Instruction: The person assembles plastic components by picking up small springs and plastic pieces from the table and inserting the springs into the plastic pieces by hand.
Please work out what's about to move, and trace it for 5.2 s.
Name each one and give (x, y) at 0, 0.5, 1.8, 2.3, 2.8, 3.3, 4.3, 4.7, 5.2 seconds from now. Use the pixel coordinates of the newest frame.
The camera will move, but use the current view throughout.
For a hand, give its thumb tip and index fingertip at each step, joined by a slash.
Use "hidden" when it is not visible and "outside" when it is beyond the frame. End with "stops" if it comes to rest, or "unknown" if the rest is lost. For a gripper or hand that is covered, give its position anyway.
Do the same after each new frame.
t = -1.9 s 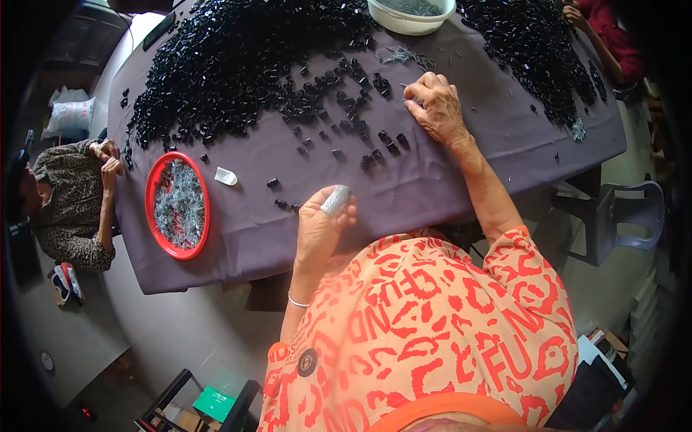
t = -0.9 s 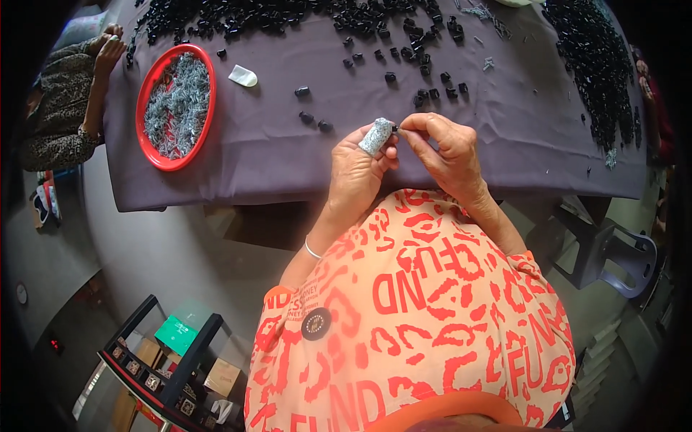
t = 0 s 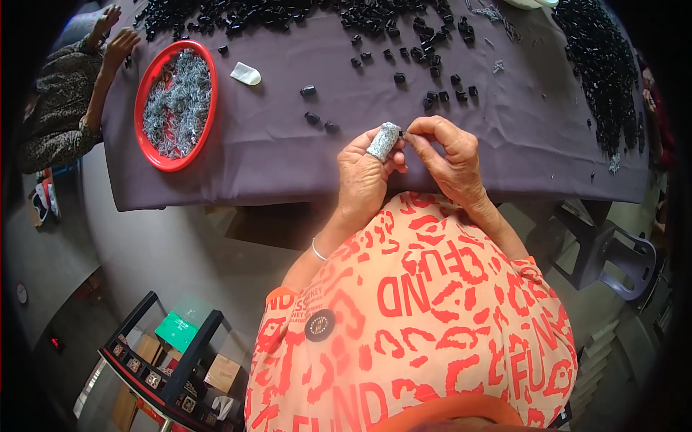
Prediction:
black plastic piece: (428, 105) (428, 105) (432, 110) (440, 127) (438, 131) (422, 138) hidden hidden hidden
black plastic piece: hidden hidden hidden (428, 105) (428, 105) (428, 105) (425, 98) (432, 117) (439, 127)
left hand: (388, 134)/(393, 127) (397, 144)/(403, 138) (388, 140)/(397, 134) (383, 137)/(392, 130) (381, 138)/(390, 131) (393, 144)/(398, 135) unknown
right hand: (413, 139)/(414, 132) (418, 143)/(417, 138) (428, 118)/(430, 101) (445, 131)/(443, 119) (445, 140)/(442, 126) (426, 143)/(428, 131) (436, 103)/(429, 90) (438, 120)/(429, 108) (449, 131)/(436, 116)

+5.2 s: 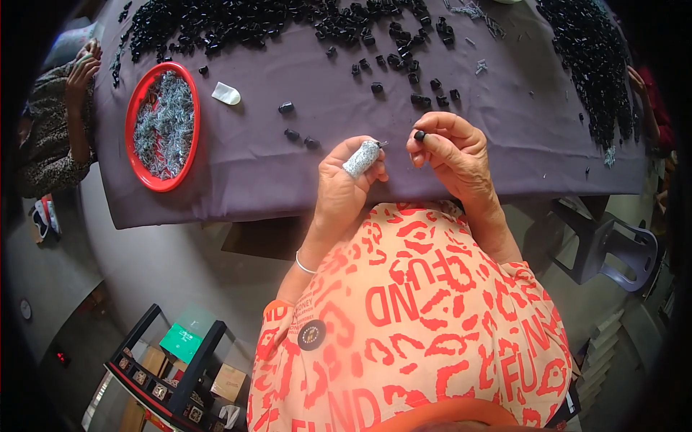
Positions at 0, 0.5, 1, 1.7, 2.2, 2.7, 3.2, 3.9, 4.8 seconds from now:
black plastic piece: (378, 145) (380, 144) (390, 153) (395, 151) (391, 146) (384, 149) hidden hidden hidden
small metal spring: (385, 143) (385, 143) (397, 153) hidden hidden hidden hidden hidden hidden
black plastic piece: (419, 135) (416, 134) (409, 152) (401, 149) (394, 145) (390, 148) hidden hidden hidden
left hand: (362, 150)/(372, 142) (363, 150)/(373, 141) (381, 161)/(385, 151) (389, 160)/(393, 150) (378, 158)/(385, 140) (373, 159)/(376, 143) (368, 161)/(376, 144) (372, 151)/(377, 145) (365, 157)/(368, 148)
right hand: (431, 138)/(417, 123) (419, 140)/(415, 127) (413, 159)/(413, 146) (408, 158)/(404, 145) (406, 149)/(400, 139) (401, 149)/(388, 124) (390, 152)/(369, 123) (379, 164)/(364, 131) (336, 171)/(325, 131)

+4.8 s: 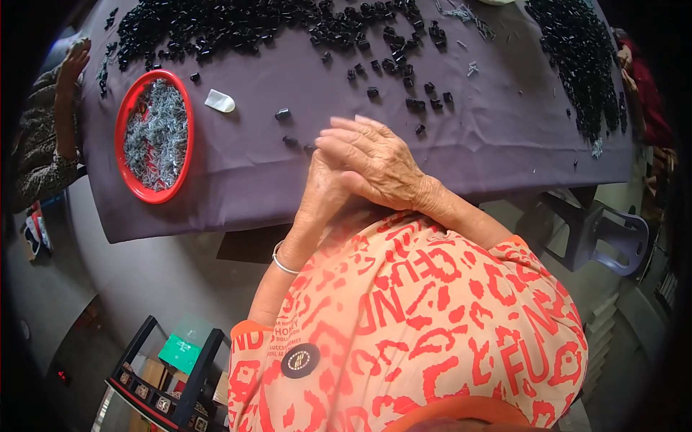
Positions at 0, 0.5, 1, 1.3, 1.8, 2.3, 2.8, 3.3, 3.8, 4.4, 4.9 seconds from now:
black plastic piece: (421, 130) (421, 130) (421, 133) (417, 134) (409, 135) (390, 139) (392, 133) (386, 132) (399, 141) stops
small metal spring: hidden hidden hidden hidden hidden hidden hidden (453, 89) (401, 140) stops
left hand: (363, 162)/(365, 153) (364, 164)/(357, 148) (346, 149)/(349, 141) (299, 131)/(294, 113) (392, 140)/(404, 128) (372, 147)/(381, 141) (374, 138)/(383, 132) (371, 137)/(378, 130) (382, 147)/(391, 138) stops
right hand: (336, 177)/(324, 137) (328, 186)/(317, 149) (427, 129)/(424, 117) (420, 127)/(420, 118) (410, 139)/(409, 131) (474, 76)/(475, 69) (459, 83)/(460, 78) (457, 93)/(454, 86) (408, 146)/(409, 138) (407, 146)/(404, 139) (403, 146)/(401, 138)

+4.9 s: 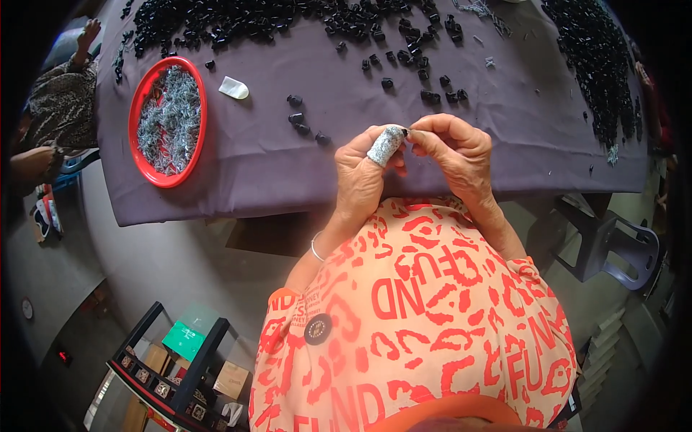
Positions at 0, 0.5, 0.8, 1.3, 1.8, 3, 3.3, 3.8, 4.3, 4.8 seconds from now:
black plastic piece: (404, 132) (402, 132) (401, 131) (401, 131) (380, 117) (384, 122) (383, 112) (404, 115) stops
small metal spring: (409, 131) (405, 130) (404, 130) (403, 130) (386, 115) hidden hidden (412, 114) stops
black plastic piece: (387, 84) (387, 84) (387, 84) (387, 84) (387, 84) (403, 115) (425, 105) (439, 113) (439, 114) (431, 113)
left hand: (392, 136)/(402, 131) (390, 135)/(401, 131) (392, 136)/(399, 131) (392, 135)/(399, 132) (369, 122)/(380, 117) (370, 123)/(380, 121) (369, 115)/(380, 114) (388, 120)/(399, 114) stops
right hand: (414, 137)/(413, 130) (412, 135)/(409, 128) (411, 135)/(410, 128) (410, 137)/(410, 130) (402, 91)/(402, 78) (408, 116)/(403, 107) (434, 108)/(425, 99) (447, 116)/(441, 101) (447, 118)/(434, 102) (435, 115)/(431, 102)

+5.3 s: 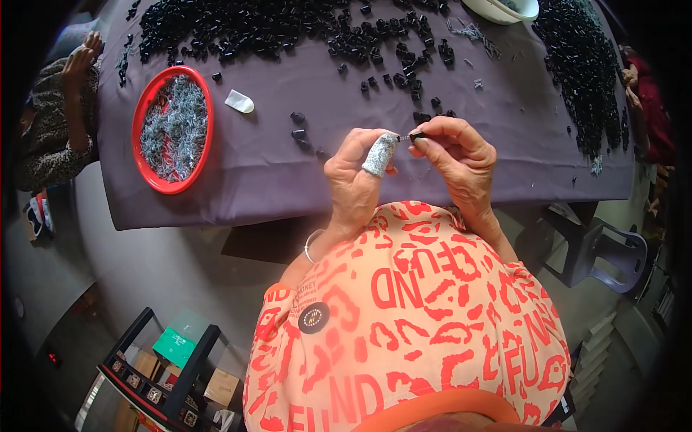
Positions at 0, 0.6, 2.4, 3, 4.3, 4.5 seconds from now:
black plastic piece: (416, 136) (406, 138) (400, 145) hidden hidden hidden
left hand: (389, 146)/(393, 136) (389, 148)/(391, 137) (376, 157)/(383, 138) (395, 145)/(394, 144) (318, 133)/(317, 119) (281, 114)/(272, 101)
right hand: (421, 145)/(422, 129) (412, 149)/(411, 135) (405, 150)/(402, 139) (402, 157)/(395, 130) (426, 104)/(429, 98) (422, 109)/(424, 101)

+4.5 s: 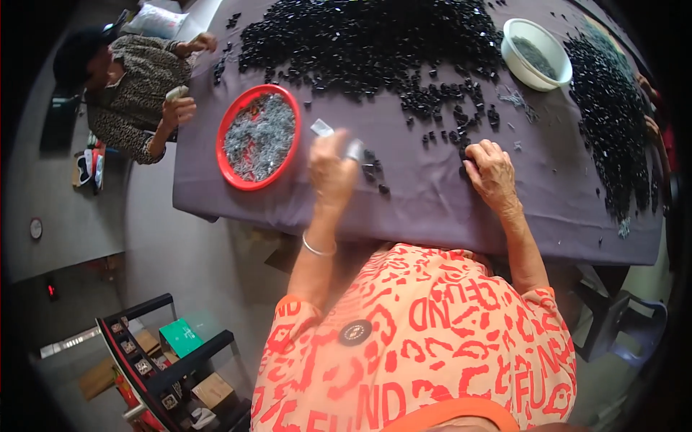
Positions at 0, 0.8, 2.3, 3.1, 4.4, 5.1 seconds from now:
black plastic piece: (425, 139) (425, 139) (425, 139) hidden (438, 191) (427, 143)
left hand: (355, 148)/(350, 135) (400, 186)/(405, 172) (416, 147)/(413, 135) (420, 158)/(417, 143) (437, 197)/(438, 184) (432, 147)/(427, 139)
right hand: (470, 165)/(472, 158) (521, 140)/(525, 137) (498, 166)/(499, 160) (501, 163)/(504, 158) (458, 194)/(460, 190) unknown

